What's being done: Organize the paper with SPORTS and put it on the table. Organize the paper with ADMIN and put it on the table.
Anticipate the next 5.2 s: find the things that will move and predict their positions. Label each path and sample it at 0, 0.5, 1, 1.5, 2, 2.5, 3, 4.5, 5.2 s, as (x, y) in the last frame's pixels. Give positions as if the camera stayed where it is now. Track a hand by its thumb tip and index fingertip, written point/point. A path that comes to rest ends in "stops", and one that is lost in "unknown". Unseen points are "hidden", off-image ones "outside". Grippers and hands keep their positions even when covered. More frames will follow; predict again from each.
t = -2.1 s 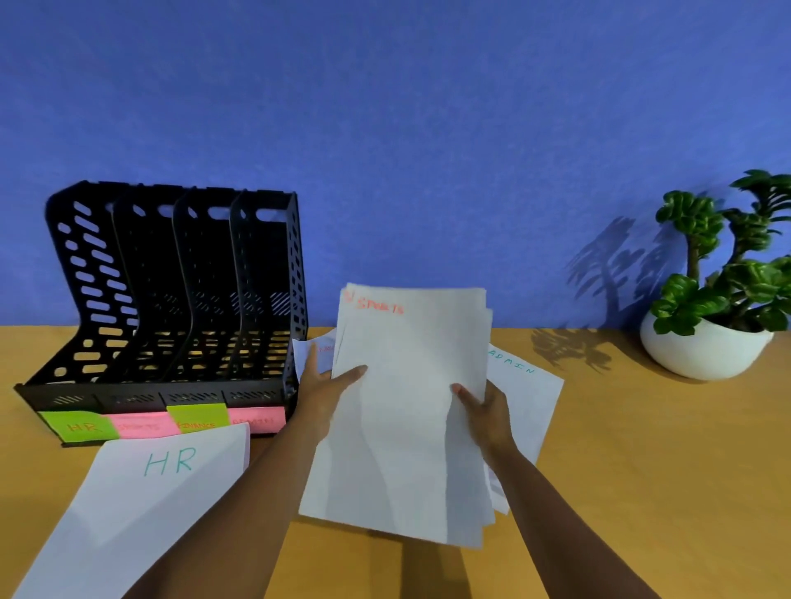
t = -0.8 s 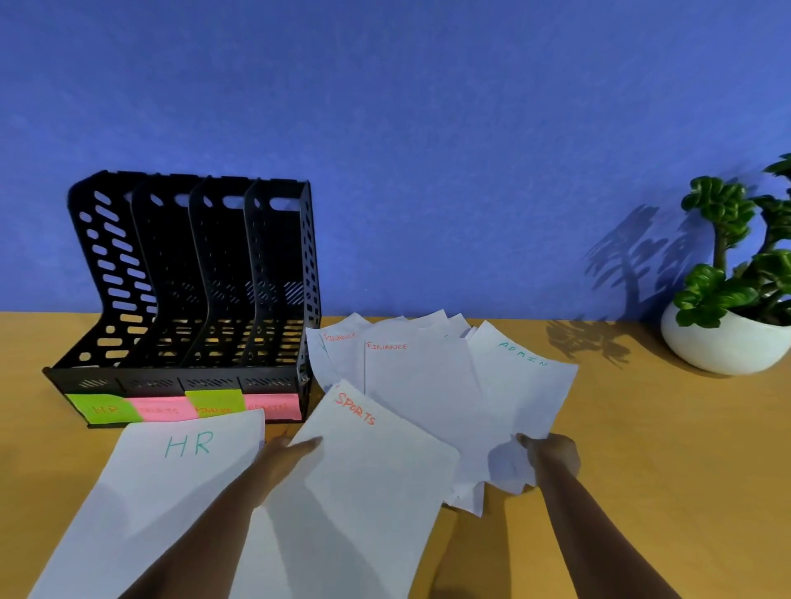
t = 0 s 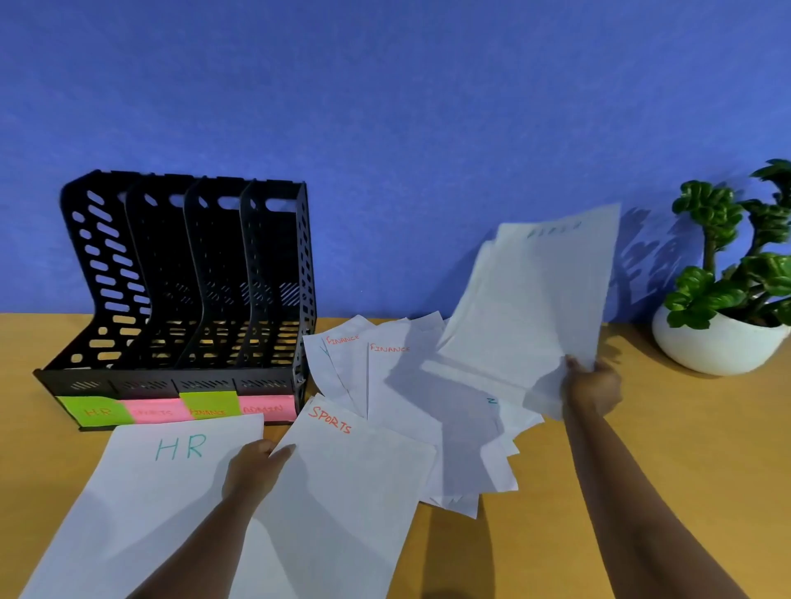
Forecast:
stack of SPORTS papers: (331, 513) (331, 513) (330, 510) (331, 503) (337, 519) (274, 533) (257, 535) (235, 497) (235, 497)
bunch of ADMIN papers: (531, 315) (467, 387) (488, 379) (433, 392) (437, 389) (437, 389) (436, 395) (413, 416) (406, 421)
ADMIN paper sheet: hidden hidden hidden hidden hidden hidden hidden (512, 384) (513, 368)
left hand: (289, 444)/(279, 468) (293, 448)/(284, 466) (293, 443)/(285, 463) (290, 431)/(293, 441) (297, 443)/(307, 445) (219, 481)/(207, 481) (199, 476)/(180, 472) (358, 429)/(359, 439) (353, 445)/(348, 444)
right hand: (574, 358)/(586, 360) (552, 415)/(546, 410) (551, 412)/(546, 420) (498, 408)/(496, 402) (463, 402)/(453, 412) (453, 410)/(446, 420) (455, 448)/(439, 422) (409, 477)/(404, 476) (510, 401)/(536, 400)

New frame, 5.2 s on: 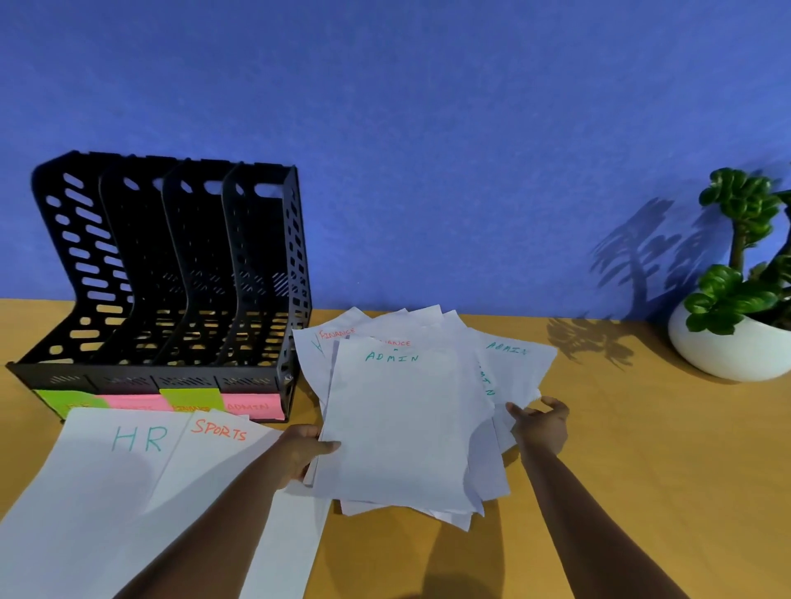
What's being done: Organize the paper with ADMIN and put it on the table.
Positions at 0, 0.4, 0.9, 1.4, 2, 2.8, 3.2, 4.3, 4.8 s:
bunch of ADMIN papers: (395, 426) (395, 427) (396, 414) (396, 418) (389, 441) (363, 428) (372, 428) (378, 436) (380, 445)
ADMIN paper sheet: (491, 401) (508, 404) (494, 369) (472, 298) (416, 327) (384, 422) (370, 436) (386, 434) (381, 449)
ADMIN paper sheet: (513, 373) (513, 387) (513, 387) (513, 387) (513, 387) (513, 387) (513, 387) (508, 374) (510, 355)
left hand: (341, 447)/(337, 445) (337, 452)/(332, 450) (344, 438)/(341, 427) (341, 440)/(338, 431) (332, 413)/(334, 420) (336, 434)/(327, 423) (340, 469)/(332, 437) (315, 435)/(312, 443) (320, 448)/(321, 452)
right hand: (509, 405)/(538, 404) (523, 431)/(548, 419) (507, 388)/(504, 389) (566, 266)/(557, 276) (541, 223)/(534, 223) (463, 437)/(475, 414) (443, 397)/(448, 403) (527, 394)/(561, 392) (553, 309)/(558, 316)

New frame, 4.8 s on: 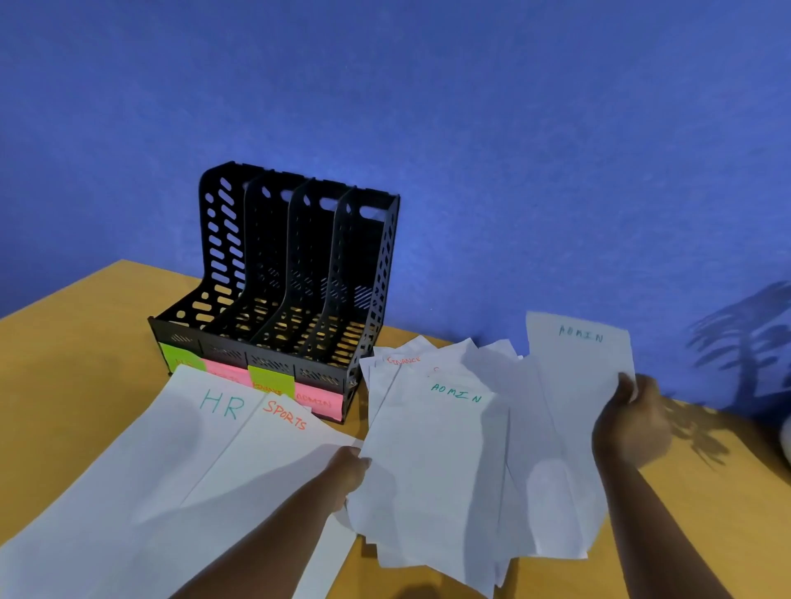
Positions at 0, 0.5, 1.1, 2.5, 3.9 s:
bunch of ADMIN papers: (426, 469) (432, 479) (432, 479) (477, 408) (404, 507)
ADMIN paper sheet: (578, 414) (579, 321) (453, 474) (491, 408) (413, 508)
ADMIN paper sheet: hidden hidden (581, 450) (581, 450) (565, 418)
left hand: (367, 456)/(366, 461) (363, 459)/(365, 464) (358, 445)/(351, 467) (435, 375)/(420, 360) (360, 438)/(356, 439)
right hand: (635, 376)/(640, 386) (678, 264)/(669, 267) (505, 407)/(509, 412) (501, 390)/(516, 383) (588, 408)/(591, 416)

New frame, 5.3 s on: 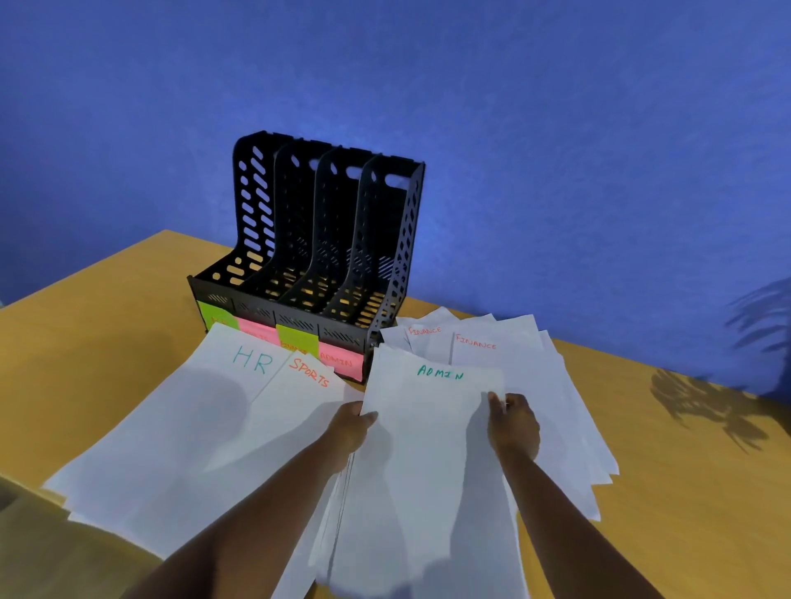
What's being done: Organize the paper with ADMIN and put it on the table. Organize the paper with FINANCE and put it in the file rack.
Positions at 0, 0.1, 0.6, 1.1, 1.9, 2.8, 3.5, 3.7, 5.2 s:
bunch of ADMIN papers: (420, 482) (419, 477) (391, 494) (399, 495) (390, 563) stops
ADMIN paper sheet: (426, 475) (424, 476) (394, 493) (401, 493) (395, 565) stops
bunch of FINANCE papers: (513, 364) (513, 364) (513, 364) (513, 364) (474, 409) (436, 457) (435, 474) (444, 513) (467, 515)
FINANCE paper sheet: hidden hidden hidden hidden hidden (519, 389) (488, 350) (458, 408) (465, 508)
SPORTS paper sheet: hidden hidden hidden hidden hidden hidden (568, 435) (568, 435) (519, 390)
left hand: (372, 412)/(376, 411) (371, 409)/(374, 409) (349, 424)/(343, 418) (364, 430)/(337, 402) (412, 386)/(416, 392) (371, 439)/(373, 436) (371, 435)/(372, 440) (370, 394)/(374, 419) (403, 440)/(390, 418)
right hand: (495, 393)/(503, 402) (484, 393)/(496, 406) (533, 419)/(561, 426) (558, 453)/(598, 454) (510, 416)/(518, 423) (607, 396)/(605, 393) (582, 381)/(582, 376) (524, 449)/(528, 451) (584, 437)/(644, 453)

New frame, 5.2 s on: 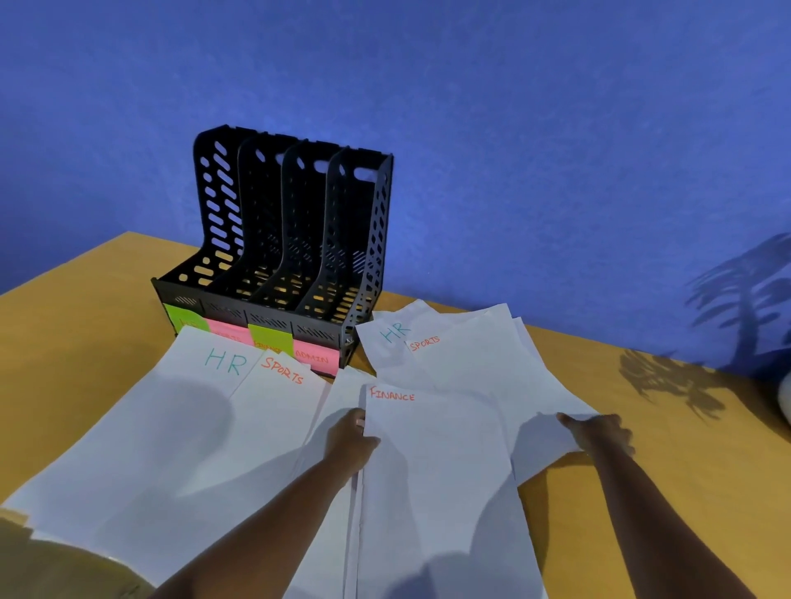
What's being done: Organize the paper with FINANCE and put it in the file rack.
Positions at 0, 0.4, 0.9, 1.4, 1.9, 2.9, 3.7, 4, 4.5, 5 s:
SPORTS paper sheet: (494, 377) (504, 378) (533, 364) (414, 354) (301, 447) (231, 419) stops
HR paper sheet: (393, 340) (393, 340) (393, 340) (393, 340) (393, 340) (393, 340) (434, 319) (459, 278) (511, 198) (617, 227)
HR paper sheet: hidden hidden hidden hidden (504, 359) (504, 359) (511, 305) (545, 246) (500, 349) (526, 385)
left hand: (382, 433)/(368, 412) (382, 462)/(388, 426) (384, 448)/(387, 414) (333, 318)/(384, 357) (279, 392)/(279, 385) (218, 389)/(211, 375) (296, 380)/(306, 373) (312, 377)/(324, 374) (381, 378)/(387, 380) (415, 392)/(420, 387)
right hand: (557, 418)/(613, 429) (590, 422)/(610, 421) (629, 350)/(634, 355) (474, 444)/(463, 407) (363, 463)/(371, 485) (519, 415)/(559, 409) (545, 369)/(547, 380) (604, 315)/(593, 330) (686, 283)/(676, 318) outside/(760, 290)

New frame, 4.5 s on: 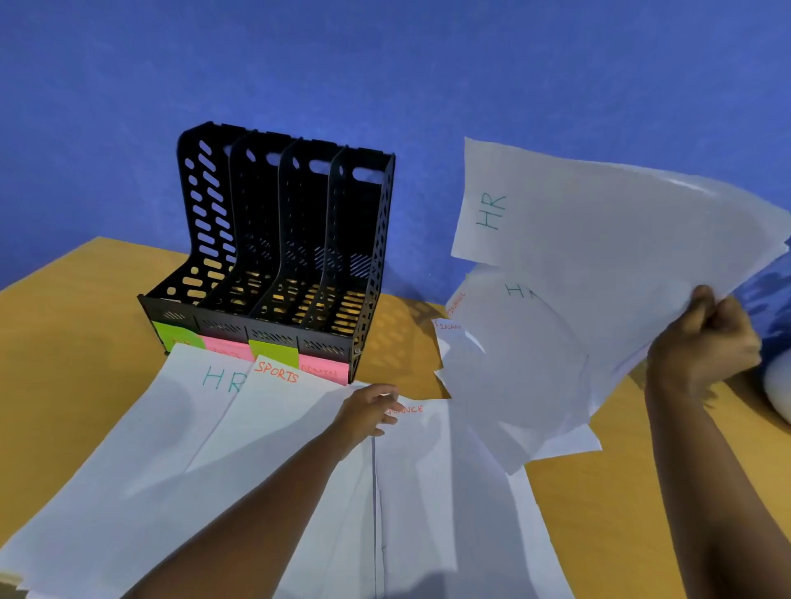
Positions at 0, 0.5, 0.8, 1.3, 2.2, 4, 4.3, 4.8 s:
HR paper sheet: (618, 241) (717, 266) (565, 346) (497, 390) (234, 433) (155, 451) (143, 453) (143, 453)
FINANCE paper sheet: hidden (707, 155) (596, 236) (552, 330) (494, 455) (464, 501) stops
HR paper sheet: (519, 358) (545, 393) (545, 393) (545, 393) (545, 393) (545, 393) (520, 388) (583, 333)
left hand: (396, 392)/(400, 391) (433, 405)/(435, 398) (452, 406)/(454, 397) (401, 364)/(414, 365) (173, 367)/(182, 347) (152, 387)/(117, 366) (185, 381)/(161, 349) (210, 370)/(201, 347)
right hand: (716, 292)/(709, 329) outside (669, 320)/(658, 349) (570, 401)/(569, 407) (546, 424)/(548, 424) (561, 417)/(599, 449) (547, 420)/(573, 447) (618, 361)/(615, 366)

